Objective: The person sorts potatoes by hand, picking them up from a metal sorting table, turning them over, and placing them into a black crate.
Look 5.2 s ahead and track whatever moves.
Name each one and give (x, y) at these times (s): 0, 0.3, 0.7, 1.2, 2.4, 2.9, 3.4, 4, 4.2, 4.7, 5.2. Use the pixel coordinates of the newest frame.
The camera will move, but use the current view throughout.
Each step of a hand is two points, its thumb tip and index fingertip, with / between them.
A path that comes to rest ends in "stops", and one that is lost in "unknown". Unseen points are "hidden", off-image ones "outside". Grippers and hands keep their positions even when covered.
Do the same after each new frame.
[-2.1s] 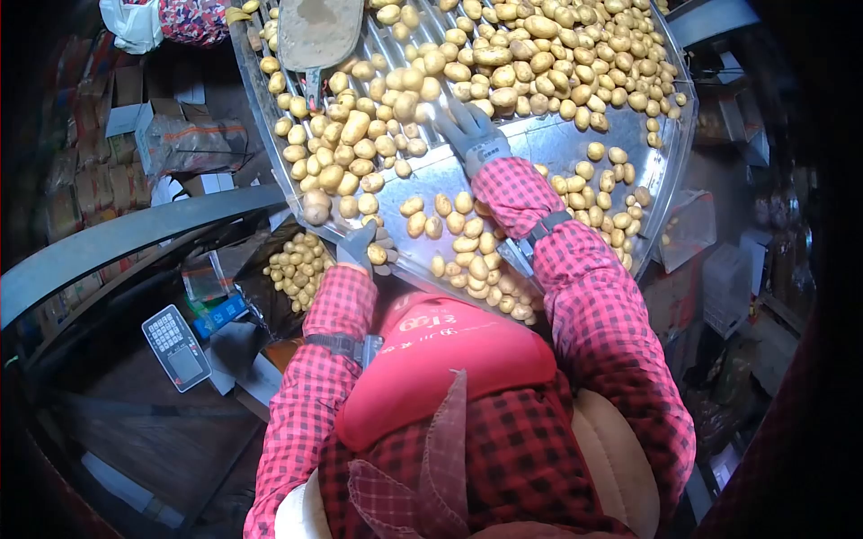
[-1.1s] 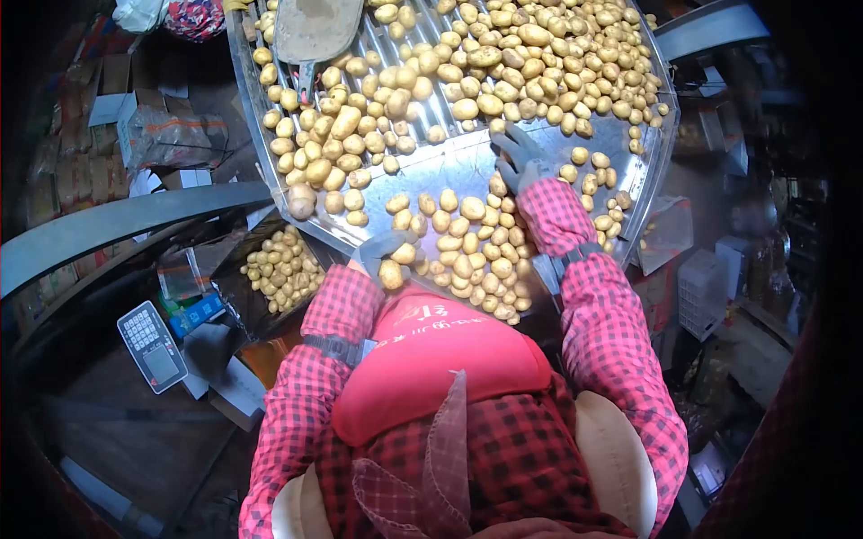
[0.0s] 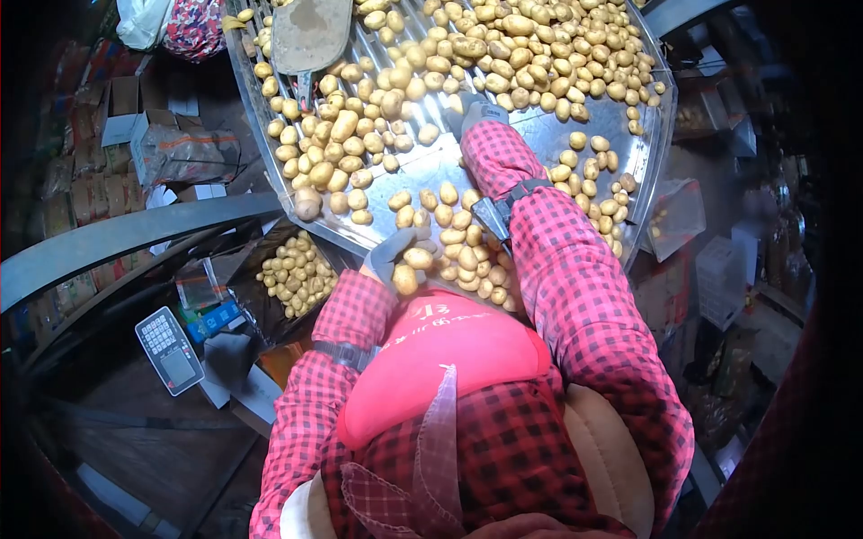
handful of yellow potatoes: (411, 269) (400, 266) (394, 278) hidden hidden hidden hidden hidden hidden hidden hidden
handful of blemished potatoes: hidden hidden hidden hidden hidden hidden hidden (384, 297) (403, 284) (384, 269) (533, 264)
small yellow potato: hidden hidden hidden hidden hidden (368, 303) (334, 295) hidden hidden hidden hidden
left hand: (410, 241)/(425, 233) (383, 216)/(427, 221) (381, 243)/(409, 244) (273, 259)/(271, 253) (412, 240)/(415, 258) (364, 278)/(377, 290) (316, 280)/(338, 275) (328, 247)/(330, 243) (333, 248)/(336, 243) (323, 276)/(322, 265) (398, 272)/(405, 266)
right hand: (449, 112)/(463, 97) (405, 252)/(404, 225) (488, 176)/(482, 161) (497, 193)/(484, 178) (473, 217)/(456, 200) (404, 199)/(402, 187) (340, 321)/(329, 286) (385, 270)/(374, 273) (424, 243)/(387, 260) (380, 245)/(367, 243) (556, 252)/(531, 244)

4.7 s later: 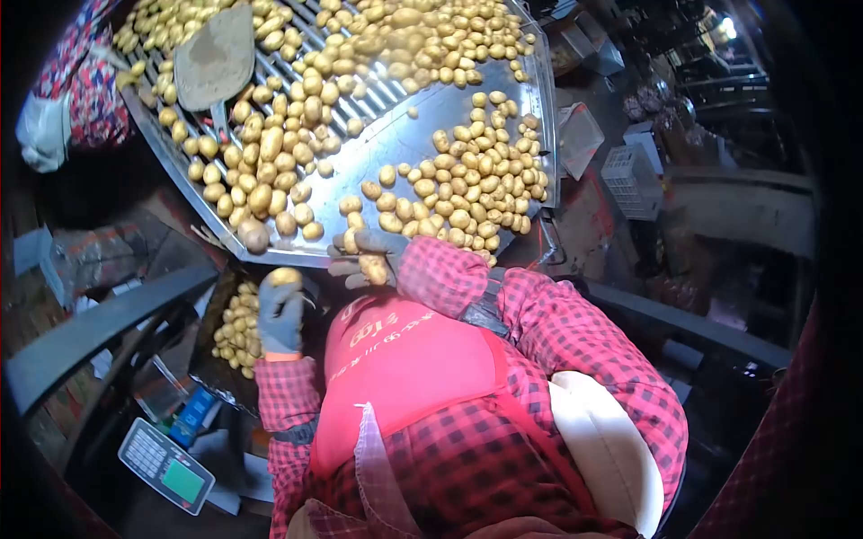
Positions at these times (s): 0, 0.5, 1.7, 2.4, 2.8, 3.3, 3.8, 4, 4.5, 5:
handful of blemished potatoes: (367, 259) (497, 198) hidden hidden hidden hidden hidden hidden hidden hidden
oval yellow potato: (285, 279) hidden (313, 228) stops
pile of small yellow potatoes: (465, 182) (465, 182) (465, 182) (437, 198) (440, 204) (447, 199) (471, 185) (480, 182) (482, 177) (494, 177)
left hand: (300, 299)/(296, 287) (383, 253)/(388, 245) (346, 238)/(345, 239) (345, 229)/(348, 237) (350, 227)/(357, 237) (358, 229)/(362, 236) (357, 232)/(358, 236) (355, 230)/(357, 239) stops
right hand: (356, 234)/(337, 242) (512, 180)/(488, 183) (515, 174)/(528, 160) (484, 116)/(495, 102) (492, 199)/(497, 184) (464, 214)/(465, 196) (438, 224)/(431, 208) (435, 225)/(435, 221) (452, 219)/(455, 214) (448, 174)/(451, 153)

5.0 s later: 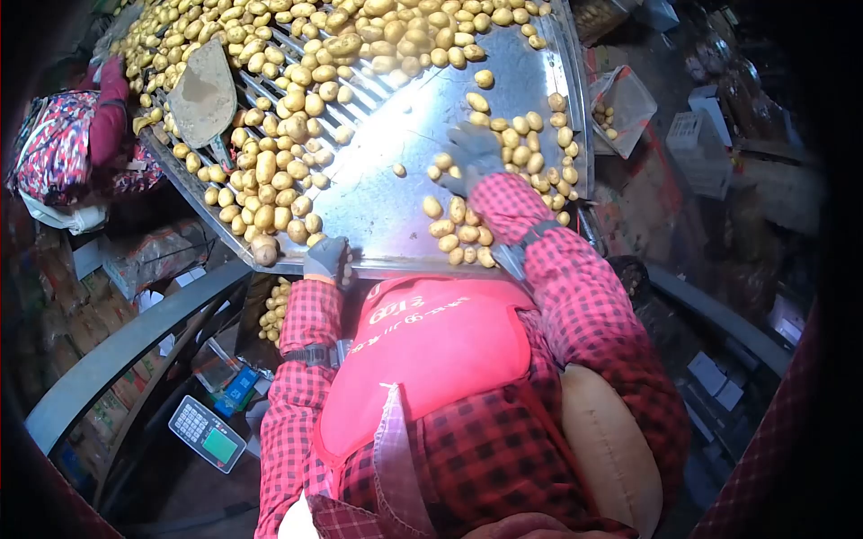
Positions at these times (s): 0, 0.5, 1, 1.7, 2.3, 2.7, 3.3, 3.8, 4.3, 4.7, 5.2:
metal gate plate: (556, 78) (556, 78) (556, 78) (556, 78) (556, 78) (556, 78) (556, 78) (556, 78) (556, 78) (562, 81) (544, 108)
pile of small yellow potatoes: (506, 168) (488, 205) (493, 212) (486, 212) (473, 220) (482, 219) (532, 212) (523, 226) hidden hidden hidden
right hand: (443, 174)/(446, 149) (464, 95)/(480, 65) (514, 110)/(533, 90) (524, 160)/(546, 137) (467, 167)/(488, 137) (472, 229)/(471, 206) (428, 251)/(425, 224) (491, 205)/(506, 203) (500, 253)/(504, 242) (547, 121)/(554, 97) (547, 87)/(560, 94)

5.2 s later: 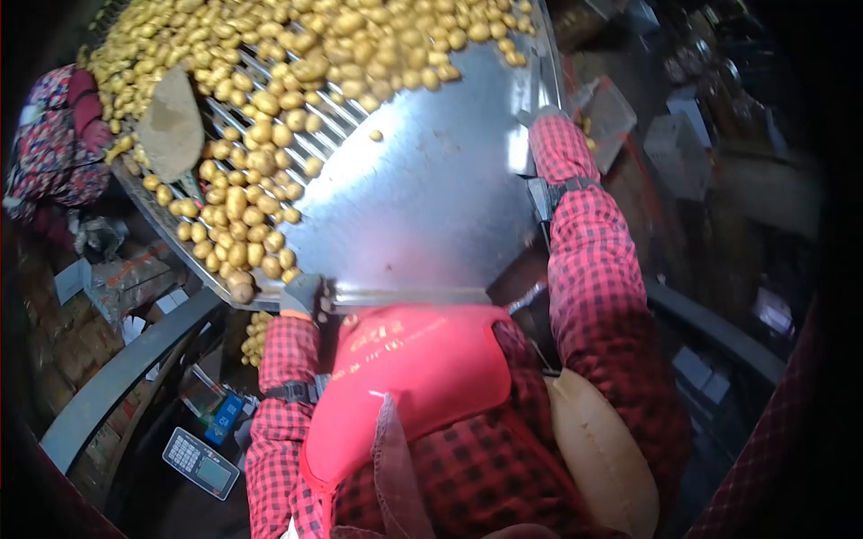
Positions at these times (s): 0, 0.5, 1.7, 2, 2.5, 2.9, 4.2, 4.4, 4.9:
metal gate plate: (520, 128) (509, 239) (497, 255) stops
pile of yellow potatoes: (240, 216) (240, 216) (240, 216) (240, 216) (240, 216) (240, 216) (318, 221) (352, 219) (400, 226)
left hand: (321, 277)/(324, 288) (319, 272)/(321, 282) (312, 270)/(315, 282) (306, 268)/(309, 280) (302, 263)/(308, 269) (324, 272)/(331, 281) (308, 191)/(300, 194) (307, 147)/(291, 140) (335, 127)/(320, 103)
right hand: (524, 107)/(537, 113) (498, 235)/(502, 257) (515, 281)/(511, 294) (571, 291)/(557, 297) (523, 289)/(528, 291) (529, 289)/(531, 287) (536, 210)/(560, 199) (537, 217)/(561, 206) (530, 212)/(554, 201)

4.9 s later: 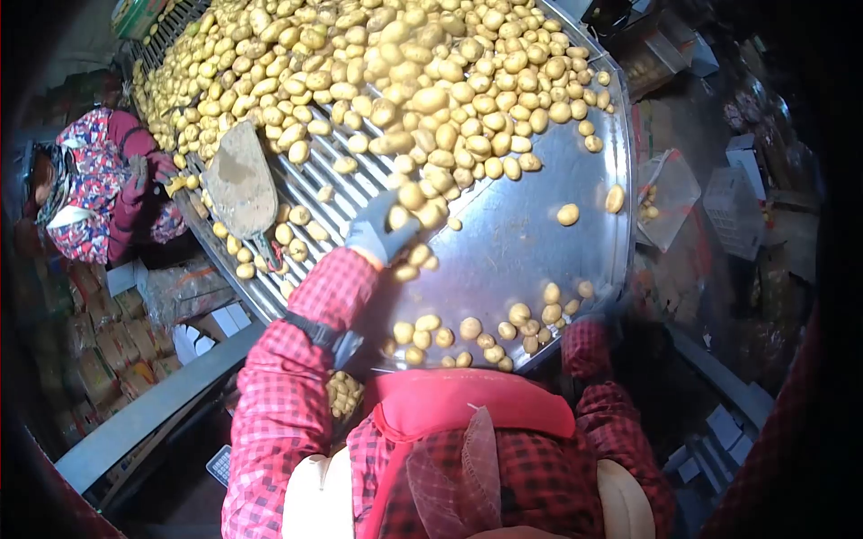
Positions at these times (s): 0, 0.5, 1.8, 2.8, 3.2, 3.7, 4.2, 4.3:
pile of yellow potatoes: (472, 330) (472, 330) (472, 330) (506, 244) (496, 261) (492, 292) (468, 306) (465, 311)
left hand: (417, 225)/(401, 192) (487, 69)/(469, 44) (410, 115)/(389, 93) (411, 123)/(384, 101) (451, 186)/(444, 162) (411, 300)/(384, 273) (414, 355)/(392, 333) (415, 354)/(392, 332)
right hand: (590, 299)/(613, 292) (583, 306)/(606, 299) (520, 60)/(532, 41) (521, 83)/(534, 66) (489, 174)/(491, 146) (537, 190)/(550, 163) (485, 327)/(480, 310) (479, 307)/(477, 288)

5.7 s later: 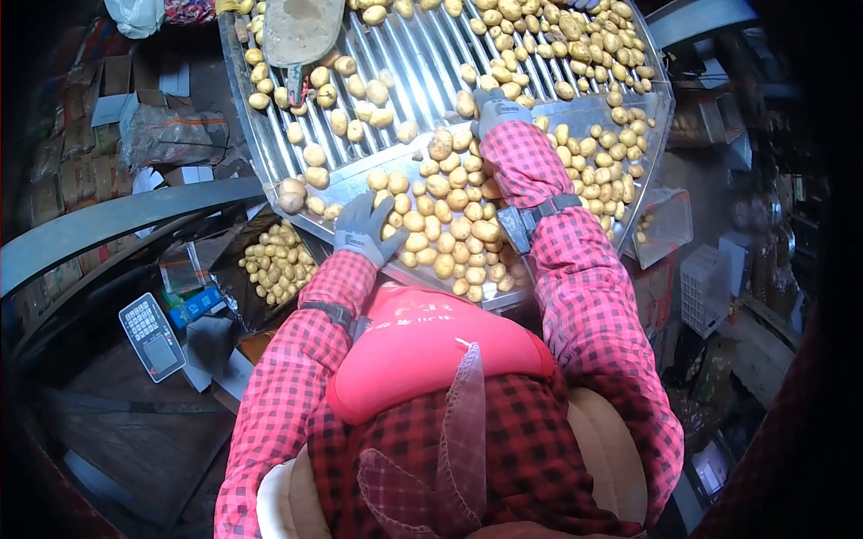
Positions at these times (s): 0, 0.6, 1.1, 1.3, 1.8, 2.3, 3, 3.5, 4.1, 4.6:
handful of brownish potatoes: hidden hidden hidden (410, 154) (339, 205) (277, 331) (278, 379) hidden hidden hidden
left hand: (403, 233)/(390, 201) (401, 235)/(388, 204) (386, 246)/(377, 220) (372, 241)/(373, 225) (300, 248)/(330, 243) (251, 318)/(267, 311) (259, 376)/(267, 367) (266, 274)/(262, 270) (283, 268)/(272, 255) (301, 251)/(294, 243)
right hand: (477, 116)/(482, 102) (476, 153)/(477, 134) (403, 159)/(411, 144) (412, 168)/(412, 137) (334, 217)/(334, 193) (290, 253)/(274, 222) (332, 234)/(311, 212) (326, 237)/(303, 219) (316, 228)/(308, 216) (318, 233)/(302, 220)

